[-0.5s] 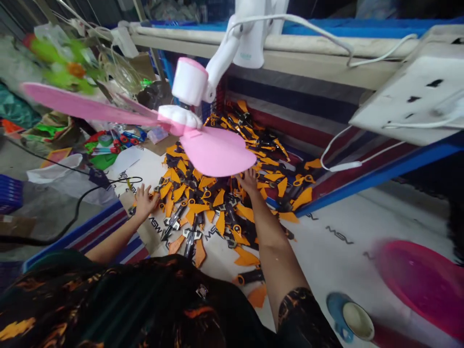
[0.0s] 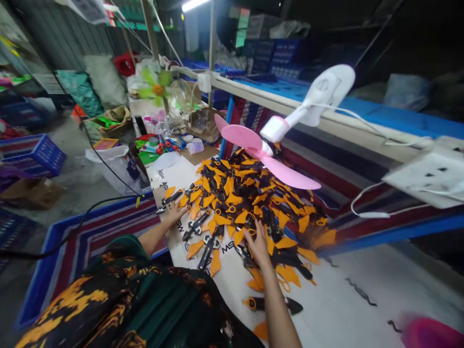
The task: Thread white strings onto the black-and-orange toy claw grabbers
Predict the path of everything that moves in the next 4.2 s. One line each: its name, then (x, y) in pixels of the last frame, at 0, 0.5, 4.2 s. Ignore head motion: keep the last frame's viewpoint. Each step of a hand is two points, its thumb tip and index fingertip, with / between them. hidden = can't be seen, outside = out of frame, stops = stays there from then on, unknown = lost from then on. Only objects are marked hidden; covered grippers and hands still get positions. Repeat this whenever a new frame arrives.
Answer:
pile of black-and-orange toy grabbers: (245, 203) (231, 192) (231, 192)
left hand: (187, 208)/(180, 204) (172, 225)/(171, 223) (170, 199)/(173, 188)
right hand: (243, 230)/(252, 219) (206, 291)/(211, 273) (199, 297)/(202, 286)

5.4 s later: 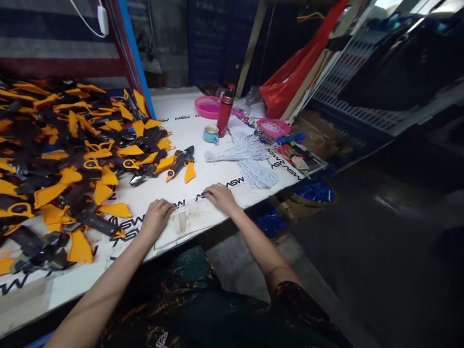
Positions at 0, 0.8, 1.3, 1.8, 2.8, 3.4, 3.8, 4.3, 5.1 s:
pile of black-and-orange toy grabbers: (69, 155) (69, 155) (69, 155) (69, 155) outside outside stops
black-and-orange toy grabber: (180, 162) (180, 162) (180, 162) (182, 160) (177, 139) stops
bundle of white strings: (236, 153) (231, 123) (326, 135) (268, 229) (207, 255) (172, 255) (154, 269) (152, 281) (148, 282)
thin white bundle tie: hidden hidden hidden (271, 215) (207, 246) (178, 254) (158, 259) (158, 271) (154, 277)
left hand: (174, 206)/(175, 208) (182, 212)/(185, 204) (217, 205)/(217, 191) (201, 182)/(204, 176) (11, 157)/(43, 146) (154, 261)/(177, 236) (173, 281)/(179, 253) (161, 299)/(174, 276) (161, 303)/(166, 283)
right hand: (204, 193)/(203, 192) (234, 133)/(232, 129) (426, 116)/(347, 144) (272, 209)/(254, 212) (210, 243)/(202, 246) (171, 253)/(171, 245) (151, 271)/(154, 257) (155, 261)/(162, 262) (157, 275)/(166, 276)

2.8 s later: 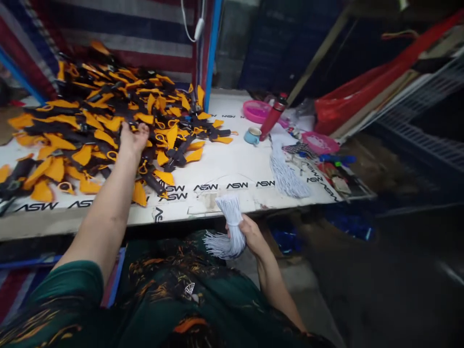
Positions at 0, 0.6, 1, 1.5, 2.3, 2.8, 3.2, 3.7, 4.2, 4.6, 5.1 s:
bundle of white strings: (233, 229) (207, 217) (192, 223) (187, 232) (185, 230) (186, 228) (188, 228) (194, 229) (209, 228) (207, 215) (203, 215)
thin white bundle tie: (234, 223) (210, 220) (194, 218) (193, 226) (193, 227) (191, 228) (199, 219) (260, 174) (281, 128) (366, 90) (334, 104)
left hand: (119, 120)/(137, 117) (197, 215)/(209, 209) (203, 237)/(207, 224) (193, 246)/(200, 238) (193, 248)/(195, 239) (194, 247)/(199, 236) (197, 241)/(195, 236) (200, 247)/(197, 242) (208, 248)/(210, 242) (208, 224)/(208, 226) (203, 224)/(207, 228)
right hand: (239, 219)/(228, 224) (207, 216)/(205, 213) (191, 222)/(192, 215) (194, 217)/(197, 222) (197, 224)/(200, 231) (191, 219)/(198, 227) (205, 211)/(208, 207) (259, 164)/(263, 158) (287, 117)/(296, 105) (359, 87)/(374, 77) (335, 104)/(337, 99)

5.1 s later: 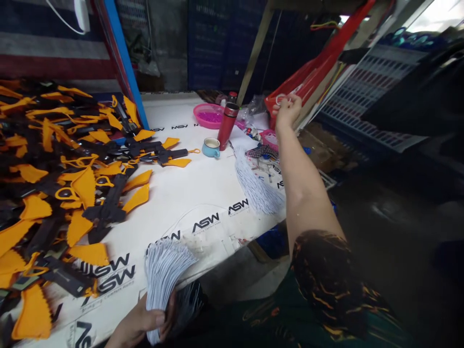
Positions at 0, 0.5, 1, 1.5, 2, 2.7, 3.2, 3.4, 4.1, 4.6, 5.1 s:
bundle of white strings: (163, 285) (163, 284) (162, 282) (180, 306) (265, 253) (185, 209) (181, 214) (185, 212) (184, 217) (188, 213) (188, 213)
right hand: (283, 101)/(284, 95) (258, 125)/(260, 121) (210, 252)/(204, 246) outside/(145, 323) (215, 287)/(218, 257) (158, 243)/(152, 212) (160, 223)/(150, 201) (166, 196)/(163, 191) (201, 205)/(198, 197) (164, 247)/(160, 239) (164, 248)/(164, 244)

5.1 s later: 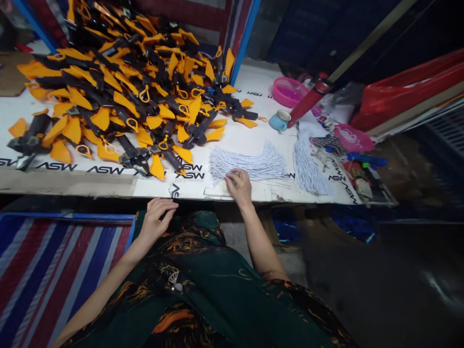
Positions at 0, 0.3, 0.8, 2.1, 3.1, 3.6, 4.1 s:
left hand: (174, 208)/(177, 208) (175, 208)/(178, 209) (210, 197)/(216, 186) (230, 187)/(231, 174) (224, 168)/(228, 160) (224, 172)/(224, 161) (226, 168)/(227, 162)
right hand: (226, 177)/(224, 176) (221, 177)/(218, 175) (237, 181)/(237, 165) (242, 179)/(243, 162) (241, 170)/(242, 158) (239, 163)/(240, 157) (241, 167)/(241, 157)

